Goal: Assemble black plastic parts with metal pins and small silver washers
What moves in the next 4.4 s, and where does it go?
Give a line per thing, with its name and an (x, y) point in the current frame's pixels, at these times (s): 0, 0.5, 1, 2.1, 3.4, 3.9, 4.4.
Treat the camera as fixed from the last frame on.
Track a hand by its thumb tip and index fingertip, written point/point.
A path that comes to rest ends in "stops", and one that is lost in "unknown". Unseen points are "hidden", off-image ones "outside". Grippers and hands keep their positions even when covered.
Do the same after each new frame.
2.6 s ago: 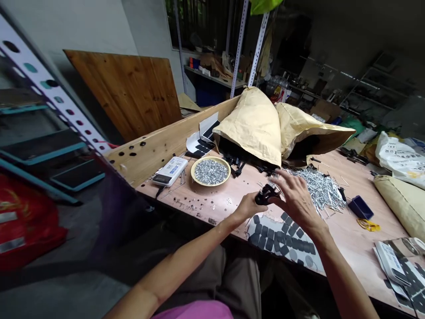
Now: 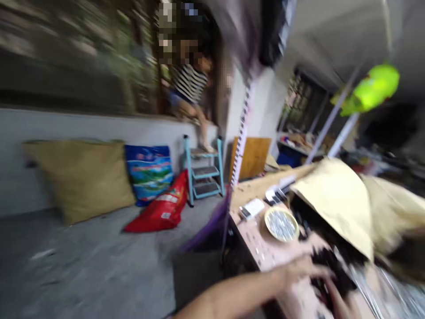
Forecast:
bunch of black plastic parts with pins: (328, 271) (343, 294) (373, 314) (342, 295) (316, 259) (314, 255) (314, 255)
black plastic part with metal pin: hidden hidden hidden hidden (288, 235) (289, 264) (253, 304)
left hand: (328, 260)/(332, 258) (340, 298)/(341, 284) (330, 270)/(325, 265) (346, 293)/(337, 292) (298, 237)/(293, 249) (299, 278)/(298, 301) (281, 280)/(283, 291)
right hand: (325, 261)/(323, 255) (336, 285)/(331, 284) (355, 293)/(352, 285) (329, 286)/(326, 291) (314, 252)/(319, 253) (304, 299)/(298, 305) (296, 273)/(291, 273)

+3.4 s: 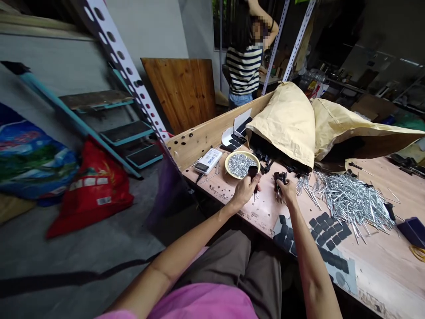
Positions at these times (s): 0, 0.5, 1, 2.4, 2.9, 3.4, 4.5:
black plastic part with metal pin: (253, 175) (257, 199) (231, 237) (238, 237) (235, 232) (239, 233) (249, 232)
left hand: (263, 173)/(260, 184) (267, 207)/(267, 221) (252, 211)/(255, 216) (265, 215)/(267, 213) (264, 226)/(270, 227) (267, 226)/(274, 228) (271, 226)/(276, 227)
right hand: (278, 178)/(282, 176) (272, 217)/(269, 220) (265, 198)/(261, 199) (268, 218)/(263, 212) (270, 224)/(267, 224) (274, 224)/(271, 225) (279, 225)/(274, 225)

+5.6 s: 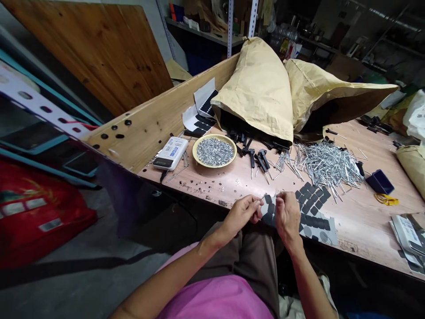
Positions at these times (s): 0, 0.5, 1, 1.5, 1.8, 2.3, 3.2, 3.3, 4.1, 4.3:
black plastic part with metal pin: (253, 213) (271, 214) (286, 234) (290, 244) (287, 246) (280, 241) (283, 263) (274, 255) hidden hidden
black plastic part with metal pin: hidden hidden (267, 164) (267, 164) (267, 169) (271, 170) (262, 194) (262, 195) (222, 218) (211, 216)
left hand: (264, 201)/(264, 205) (280, 200)/(276, 200) (290, 220)/(291, 224) (263, 171)/(265, 173) (267, 178)/(268, 178) (277, 178)/(277, 182) (269, 190)/(271, 192) (268, 190)/(269, 193) (238, 193)/(236, 193) (228, 192)/(228, 192)
right hand: (275, 197)/(273, 201) (273, 210)/(269, 207) (288, 226)/(280, 232) (291, 241)/(284, 245) (288, 240)/(283, 244) (282, 238)/(277, 242) (281, 236)/(279, 243) (273, 240)/(271, 250) (249, 184)/(243, 181) (243, 182)/(238, 184)

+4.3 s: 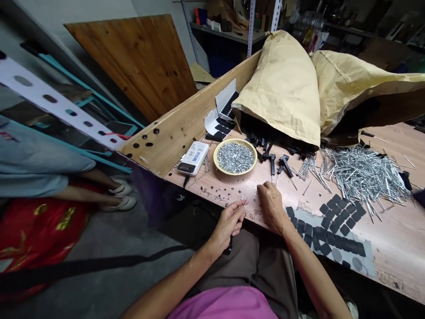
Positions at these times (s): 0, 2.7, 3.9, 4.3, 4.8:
black plastic part with metal pin: (232, 234) (289, 274) hidden hidden hidden
left hand: (249, 206)/(248, 203) (300, 268)/(295, 248) unknown
right hand: (263, 192)/(258, 193) (308, 269)/(298, 255) unknown

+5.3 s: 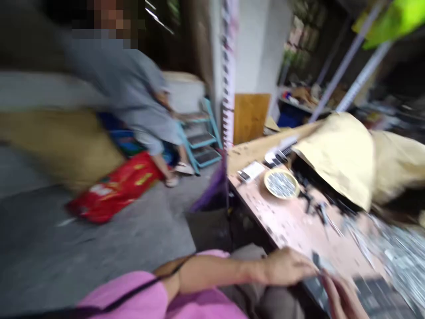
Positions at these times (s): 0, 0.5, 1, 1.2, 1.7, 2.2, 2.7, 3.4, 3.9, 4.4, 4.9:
black plastic part with metal pin: (299, 273) (297, 272) (302, 276) (309, 269) (328, 311) outside outside outside outside hidden hidden
black plastic part with metal pin: hidden (328, 221) (328, 221) (328, 221) (328, 221) (323, 222) (334, 238) (321, 248) (310, 244) (271, 250) (261, 238)
left hand: (318, 276)/(325, 281) (316, 279)/(322, 290) (322, 284)/(323, 294) (329, 270)/(326, 279) (327, 258)/(327, 266) (321, 236)/(319, 238) (353, 261)/(356, 265) (318, 251)/(319, 255) (311, 249)/(309, 251) (290, 248)/(288, 247) (280, 232)/(278, 233)
right hand: (321, 276)/(318, 274) (325, 279)/(321, 269) (329, 278)/(325, 284) (334, 281)/(326, 282) (331, 294)/(319, 289) outside outside outside outside (307, 253)/(300, 251) (288, 229)/(285, 229)

